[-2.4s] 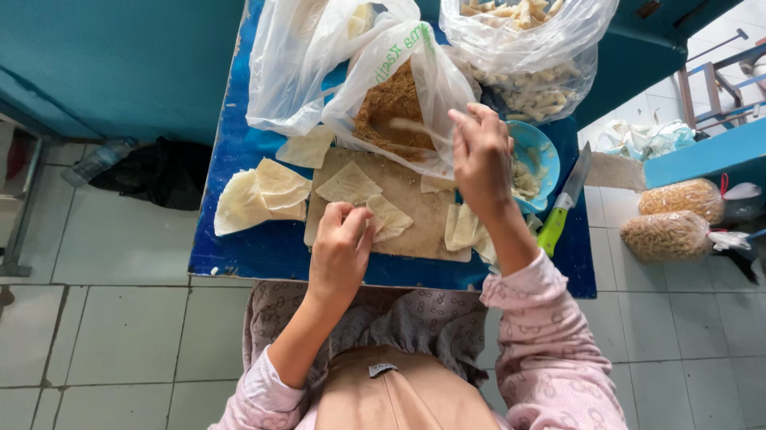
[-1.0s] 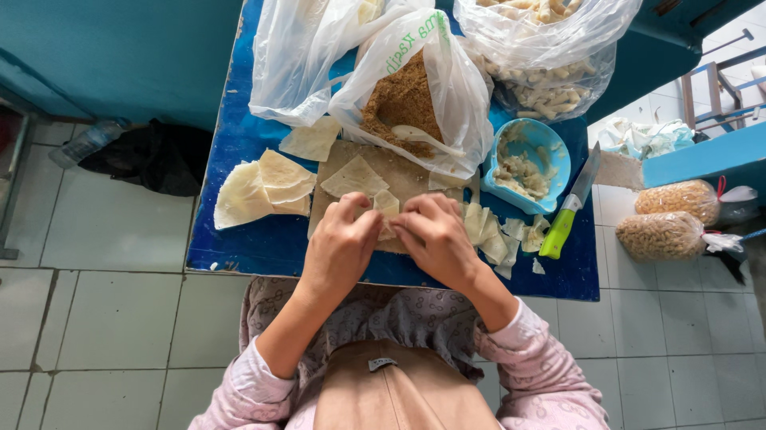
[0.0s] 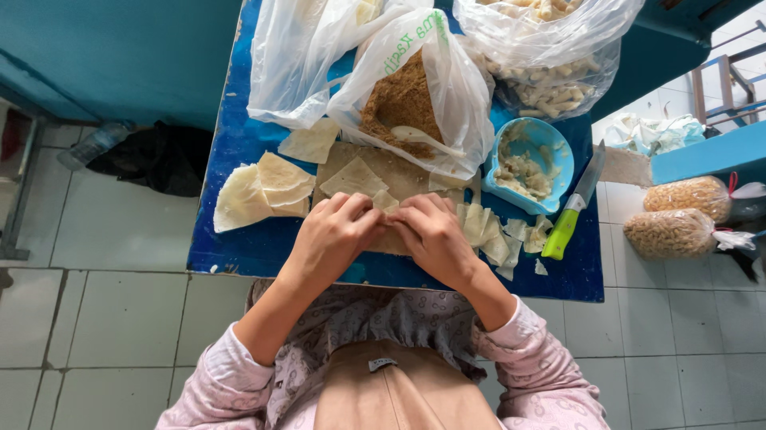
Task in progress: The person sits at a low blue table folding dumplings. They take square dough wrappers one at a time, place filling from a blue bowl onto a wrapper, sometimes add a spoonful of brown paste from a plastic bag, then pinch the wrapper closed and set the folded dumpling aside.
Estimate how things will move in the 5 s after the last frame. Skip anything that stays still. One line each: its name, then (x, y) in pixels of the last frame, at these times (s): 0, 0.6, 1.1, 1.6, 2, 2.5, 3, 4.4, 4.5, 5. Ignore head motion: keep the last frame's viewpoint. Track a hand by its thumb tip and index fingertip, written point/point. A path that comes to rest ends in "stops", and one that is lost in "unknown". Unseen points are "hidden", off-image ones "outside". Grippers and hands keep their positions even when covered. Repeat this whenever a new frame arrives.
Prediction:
small plastic spoon: (421, 137) (421, 137) (421, 137) (421, 137) (421, 137) (421, 137) (418, 137) (412, 159) (406, 185) (386, 215)
thin dough wrapper: (354, 179) (354, 179) (354, 179) (354, 179) (354, 179) (371, 181) (391, 197) (372, 208) stops
left hand: (379, 229)/(373, 221) (366, 223)/(371, 211) (379, 228)/(370, 226) (369, 243)/(376, 214) (348, 222)/(355, 181) (363, 181)/(354, 176) (377, 189)/(373, 169) (352, 213)/(339, 176) (350, 214)/(337, 177) (356, 215)/(344, 179)
right hand: (396, 226)/(394, 217) (394, 218)/(390, 207) (393, 225)/(393, 220) (399, 238)/(390, 216) (391, 232)/(385, 211) (503, 24)/(517, 28) (439, 151)/(439, 141) (442, 152)/(434, 150) (436, 178)/(426, 176) (410, 245)/(400, 232)

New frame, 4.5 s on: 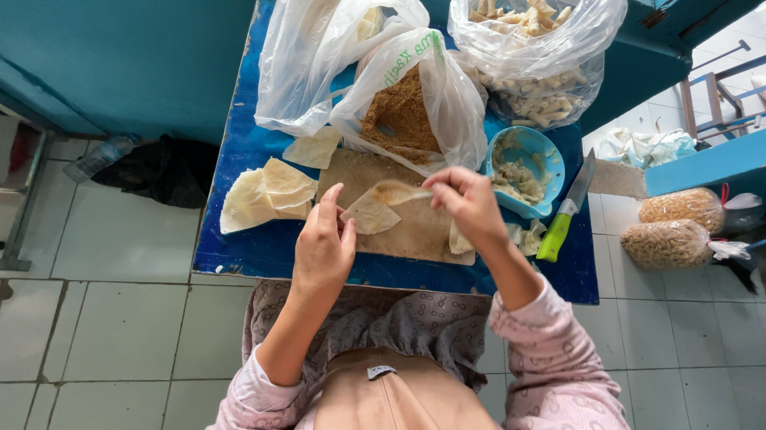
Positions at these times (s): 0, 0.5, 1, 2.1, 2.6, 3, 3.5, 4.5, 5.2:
small plastic spoon: (405, 192) (385, 221) (418, 141) stops
left hand: (350, 221)/(337, 185) (356, 221)/(345, 186) (369, 219)/(365, 207) (366, 240)/(363, 225) (370, 212)/(364, 207) (366, 209)/(360, 207) (366, 219)/(360, 215) (323, 248)/(330, 192) (312, 346)/(313, 329)
right hand: (433, 185)/(423, 184) (409, 250)/(399, 237) (391, 223)/(400, 216) (392, 239)/(381, 220) (382, 218)/(384, 214) (381, 213)/(384, 209) (380, 220)/(379, 211) (387, 221)/(377, 196) unknown

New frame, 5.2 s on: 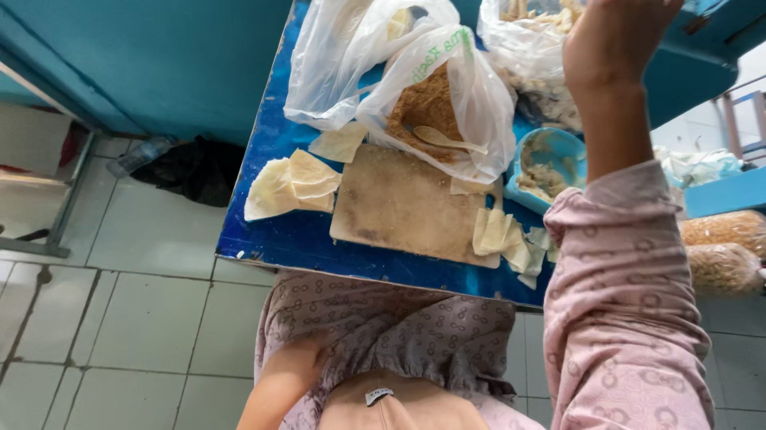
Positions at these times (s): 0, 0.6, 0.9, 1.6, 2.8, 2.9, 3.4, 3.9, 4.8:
small stack of dough wrappers: (269, 191) (269, 191) (266, 167) (266, 181) (362, 191) (363, 190) (330, 211) (332, 210) (331, 226)
thin dough wrapper: hidden hidden hidden hidden hidden hidden (378, 177) (334, 156) (309, 174)
left hand: (326, 348)/(328, 331) (223, 223)/(224, 214) (257, 175)/(238, 167) (271, 186)/(257, 180) (339, 185)/(340, 174) (338, 187)/(340, 178) (309, 200)/(313, 193) (300, 208)/(312, 191) (298, 219)/(320, 189)

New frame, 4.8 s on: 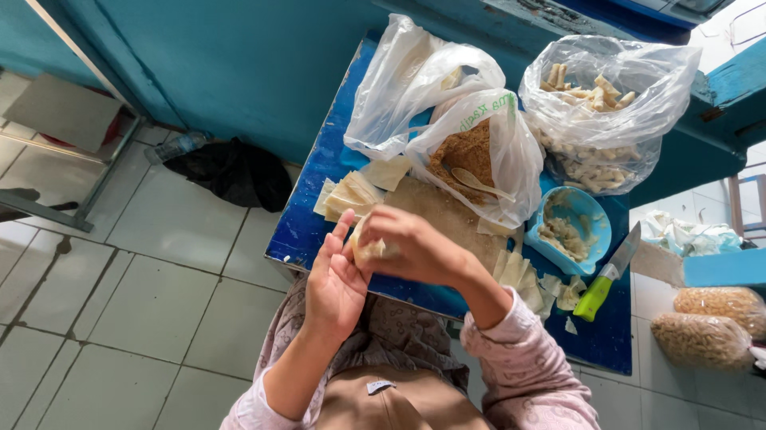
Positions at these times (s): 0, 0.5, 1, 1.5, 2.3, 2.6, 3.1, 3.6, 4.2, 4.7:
small stack of dough wrappers: (365, 245) (386, 248) hidden hidden (376, 222) (384, 218) (409, 218) (413, 217) (424, 215) (424, 215)
thin dough wrapper: hidden (396, 220) (402, 226) (411, 227) (404, 204) (410, 207) hidden hidden hidden hidden
small stack of dough wrappers: hidden hidden hidden hidden hidden hidden (343, 202) (343, 202) (356, 197) (381, 179)
left hand: (332, 234)/(354, 209) (379, 243)/(370, 211) (385, 237)/(396, 241) (400, 227)/(396, 222) (362, 207)/(364, 180) (366, 207)/(361, 177) (395, 220)/(393, 194) (399, 220)/(396, 207) (329, 212)/(332, 205) (353, 195)/(353, 179)
right hand: (370, 248)/(370, 232) (416, 224)/(412, 220) (406, 260)/(404, 246) (426, 227)/(426, 221) (404, 226)/(406, 221) (416, 223)/(413, 208) (427, 221)/(426, 220) (429, 220)/(434, 215) (372, 187)/(373, 185) (392, 176)/(391, 169)

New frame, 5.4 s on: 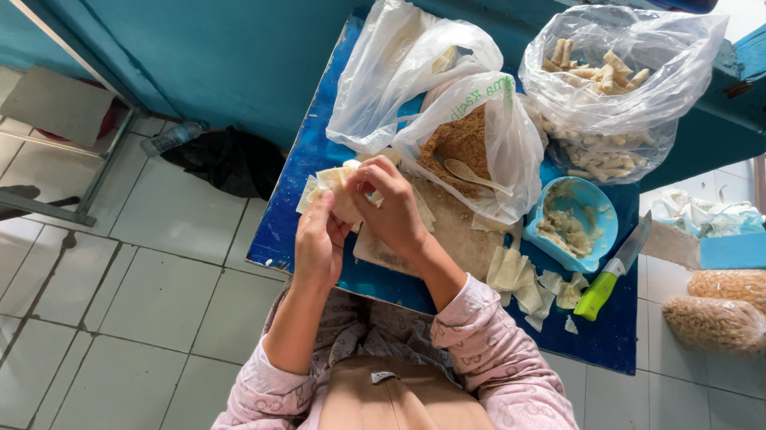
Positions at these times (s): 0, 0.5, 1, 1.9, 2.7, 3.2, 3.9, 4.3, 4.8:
small stack of dough wrappers: (341, 192) (320, 194) (329, 187) (329, 193) (337, 200) (336, 236) (397, 317) (393, 336) (343, 328)
left hand: (321, 194)/(340, 183) (301, 193)/(313, 176) (320, 196)/(322, 180) (329, 211)/(313, 176) (318, 203)/(318, 196) (324, 230)/(329, 223) (389, 329)/(391, 314) (379, 340)/(388, 328) (324, 316)/(331, 307)
right hand: (352, 190)/(355, 180) (366, 171)/(361, 155) (343, 197)/(347, 189) (351, 189)/(345, 182) (366, 182)/(359, 182) (346, 264)/(354, 243) (405, 331)/(401, 325) (396, 345)/(398, 340) (420, 328)/(415, 328)

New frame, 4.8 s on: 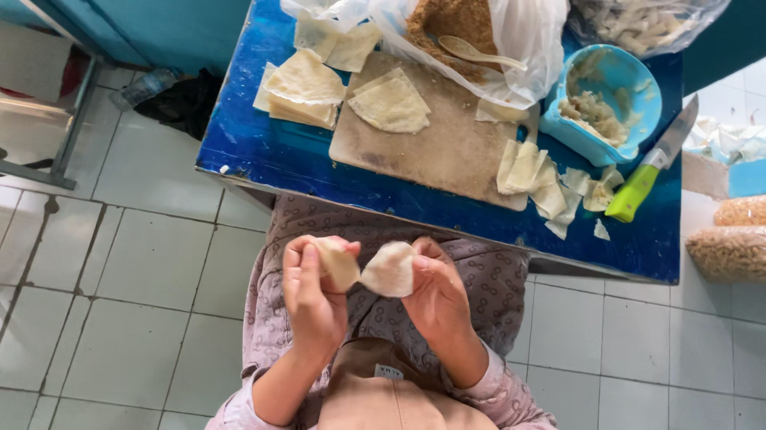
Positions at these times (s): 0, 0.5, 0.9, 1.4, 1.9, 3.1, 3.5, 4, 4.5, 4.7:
small stack of dough wrappers: (335, 263) (358, 253) (352, 234) (346, 189) (338, 133) (381, 160) (384, 155) (396, 153) (381, 153) (381, 153)
thin dough wrapper: (389, 270) (372, 264) (403, 225) (396, 122) (380, 111) (380, 111) (380, 111) (380, 111) (380, 111) hidden
left hand: (312, 250)/(319, 241) (366, 264)/(372, 259) (385, 235)/(382, 226) (383, 129)/(377, 130) (334, 95)/(346, 61) (379, 161)/(375, 140) (382, 166)/(375, 150) (375, 163)/(371, 163) (334, 137)/(326, 135) (296, 118)/(292, 117)
right hand: (423, 258)/(416, 258) (387, 279)/(386, 265) (418, 222)/(416, 216) (416, 121)/(417, 114) (392, 134)/(389, 122) (395, 157)/(383, 143) (398, 156)/(389, 146) (409, 139)/(412, 131) (409, 118)/(417, 110) (356, 122)/(361, 111)

